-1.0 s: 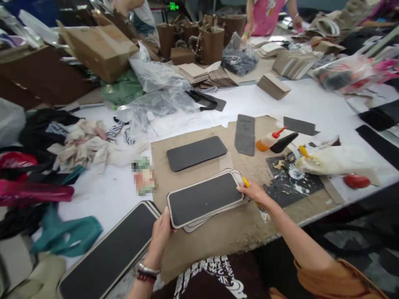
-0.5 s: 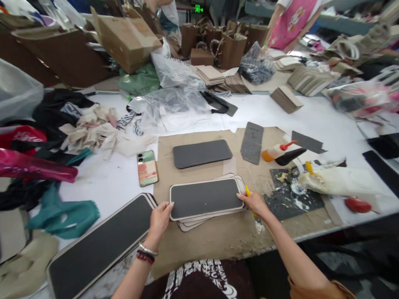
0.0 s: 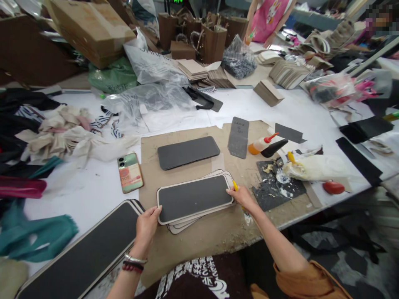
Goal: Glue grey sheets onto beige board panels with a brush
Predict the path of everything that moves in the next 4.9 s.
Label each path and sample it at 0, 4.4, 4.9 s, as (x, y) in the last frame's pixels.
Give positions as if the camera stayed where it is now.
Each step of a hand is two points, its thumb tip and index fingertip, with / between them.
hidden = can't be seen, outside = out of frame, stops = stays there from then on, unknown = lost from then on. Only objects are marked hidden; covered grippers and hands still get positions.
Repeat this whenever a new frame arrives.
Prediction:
beige panel with grey facing: (195, 199) (87, 258) (87, 258)

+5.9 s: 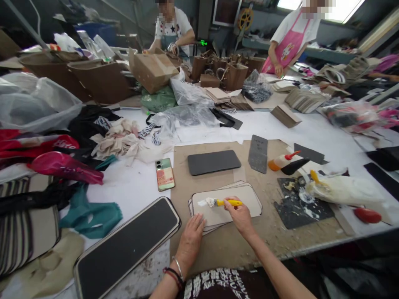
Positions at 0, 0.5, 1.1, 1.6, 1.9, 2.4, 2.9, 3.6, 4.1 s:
yellow-handled glue brush: (223, 203) (258, 205) (272, 215) (232, 229) (215, 215) (239, 197) (255, 192) (235, 218) (228, 228)
left hand: (197, 229)/(206, 221) (199, 232)/(208, 223) (197, 234)/(205, 227) (202, 235)/(206, 228) (202, 234)/(205, 229) stops
right hand: (225, 200)/(224, 201) (255, 204)/(252, 204) (273, 213)/(270, 214) (232, 230)/(227, 228) (216, 215)/(214, 214) (239, 195)/(237, 197) (253, 192)/(251, 192) (235, 219)/(233, 219) (229, 228)/(225, 229)

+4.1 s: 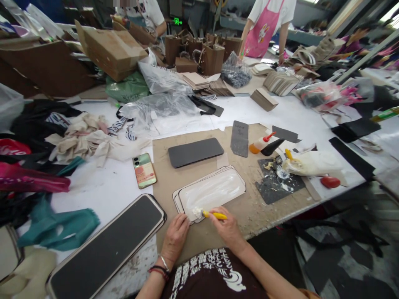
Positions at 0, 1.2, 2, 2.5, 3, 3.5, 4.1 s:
yellow-handled glue brush: (211, 214) (211, 192) (196, 203) (248, 188) (241, 195) (224, 188) (224, 149)
left hand: (187, 225)/(191, 221) (189, 225)/(191, 219) (190, 223)/(192, 217) (188, 226)/(192, 218) (189, 226)/(192, 218) (189, 224)/(191, 216) (180, 170)/(174, 165)
right hand: (211, 214)/(209, 215) (210, 195)/(207, 196) (196, 208)/(191, 208) (248, 188)/(246, 187) (241, 195)/(238, 195) (225, 187)/(223, 188) (224, 149)/(222, 149)

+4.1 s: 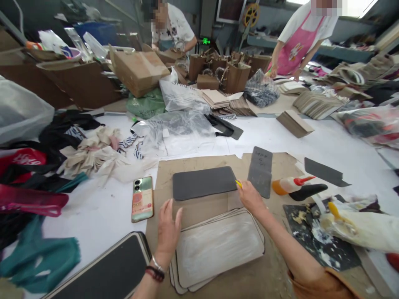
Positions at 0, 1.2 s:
yellow-handled glue brush: (239, 185) (197, 183)
grey sheet: (204, 183) (213, 178)
left hand: (180, 210)/(175, 200) (188, 194)/(189, 197)
right hand: (239, 186)/(237, 185) (190, 186)/(193, 190)

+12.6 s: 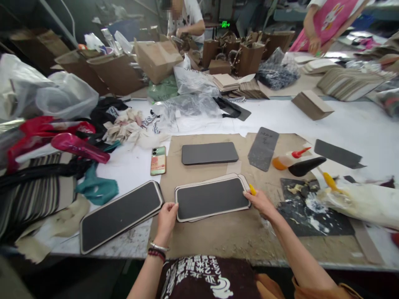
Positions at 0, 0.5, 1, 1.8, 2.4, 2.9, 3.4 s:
yellow-handled glue brush: (254, 192) (250, 194) (258, 197) (390, 208) (254, 225) stops
beige board panel: (213, 199) (207, 200) (208, 196) (224, 183) (200, 206) (211, 204) (211, 202)
grey sheet: (213, 199) (210, 200) (213, 195) (245, 177) (207, 202) (210, 202) (210, 202)
left hand: (179, 203)/(178, 206) (178, 201)/(176, 202) (181, 200)/(182, 199) (173, 193)/(183, 196) (175, 202)/(177, 201) (181, 204)/(180, 205) (182, 203)/(181, 205)
right hand: (244, 192)/(248, 197) (239, 193)/(244, 199) (245, 196)/(248, 201) (287, 198)/(314, 205) (239, 207)/(247, 213) (242, 210)/(248, 215) (241, 212)/(248, 216)

